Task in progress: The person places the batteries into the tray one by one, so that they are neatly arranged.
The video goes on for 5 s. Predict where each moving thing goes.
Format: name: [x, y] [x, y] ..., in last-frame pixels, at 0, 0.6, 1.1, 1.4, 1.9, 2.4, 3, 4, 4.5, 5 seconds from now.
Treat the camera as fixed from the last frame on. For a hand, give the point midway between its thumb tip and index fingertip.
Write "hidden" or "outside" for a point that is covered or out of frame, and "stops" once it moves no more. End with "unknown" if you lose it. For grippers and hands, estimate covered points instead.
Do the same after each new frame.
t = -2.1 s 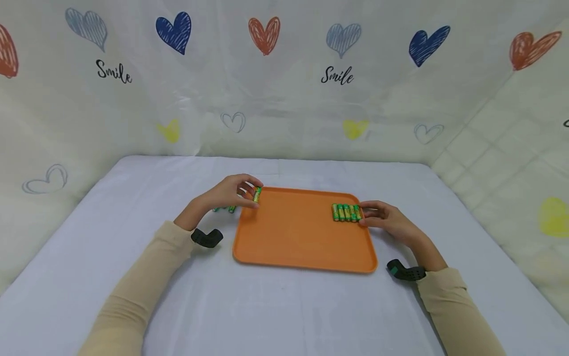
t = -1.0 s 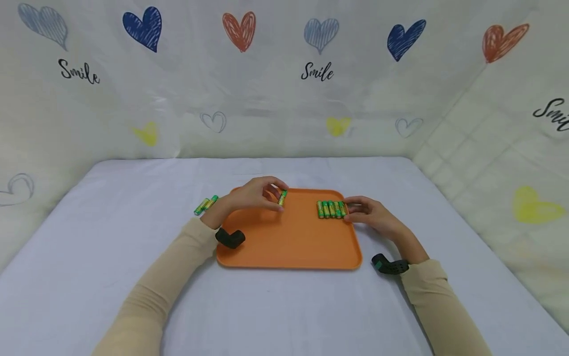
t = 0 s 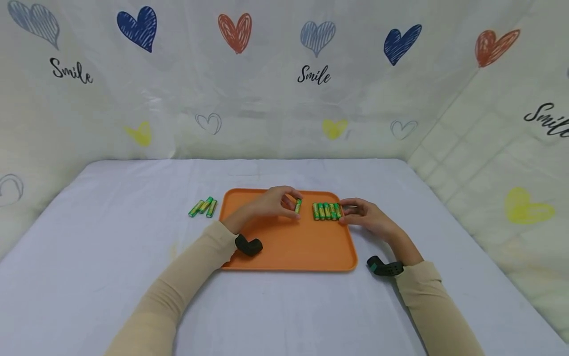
green and yellow battery: [299, 207] [306, 207] [311, 211] stops
left hand: [310, 209] [318, 209] [322, 211] [321, 211] [314, 210] [304, 207] [284, 198] [230, 188] [207, 196] [203, 207]

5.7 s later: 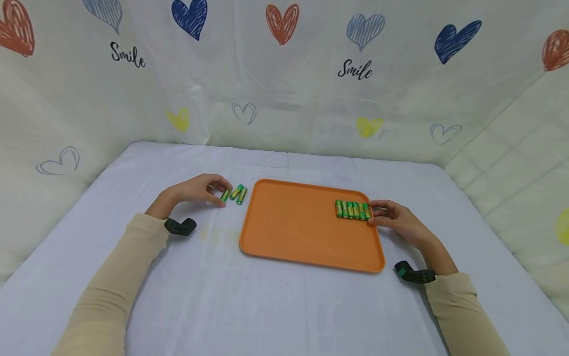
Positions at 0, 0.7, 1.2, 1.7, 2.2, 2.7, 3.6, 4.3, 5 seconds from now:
green and yellow battery: [226, 195] [230, 187] [245, 185] [260, 186] [280, 188] [301, 190] [329, 203] [335, 207] [333, 208]
left hand: [235, 197] [240, 189] [254, 188] [270, 189] [291, 191] [311, 193] [340, 206] [345, 208] [342, 205]

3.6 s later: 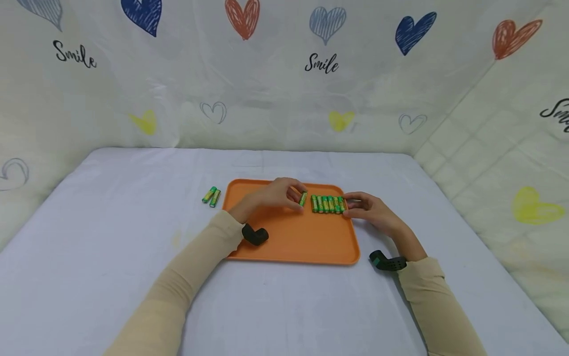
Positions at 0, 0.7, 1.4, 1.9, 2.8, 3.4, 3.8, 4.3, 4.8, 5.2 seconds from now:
left hand: [313, 201] [319, 203] [315, 200] [305, 197] [272, 188] [241, 183] [223, 186] [217, 194] stops

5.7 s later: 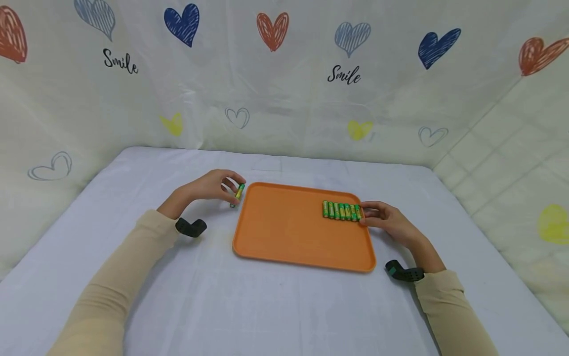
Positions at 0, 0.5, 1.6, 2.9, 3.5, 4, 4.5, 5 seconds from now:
green and yellow battery: [240, 191] [250, 192] [293, 197] [322, 206] stops
left hand: [248, 193] [259, 194] [302, 200] [332, 209] [332, 208] [327, 205] [316, 202] [301, 194]

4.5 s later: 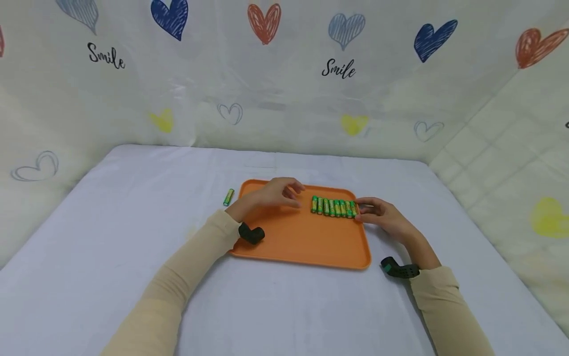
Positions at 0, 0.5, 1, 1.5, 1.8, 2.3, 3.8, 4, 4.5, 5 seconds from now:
green and yellow battery: [229, 197] [229, 197] [229, 197] [229, 197] [229, 197] [228, 194] [254, 186] [261, 187] [279, 190] [294, 194]
left hand: [311, 199] [296, 191] [277, 185] [255, 182] [243, 187] [237, 197] [263, 187] [271, 188] [290, 191] [305, 196]

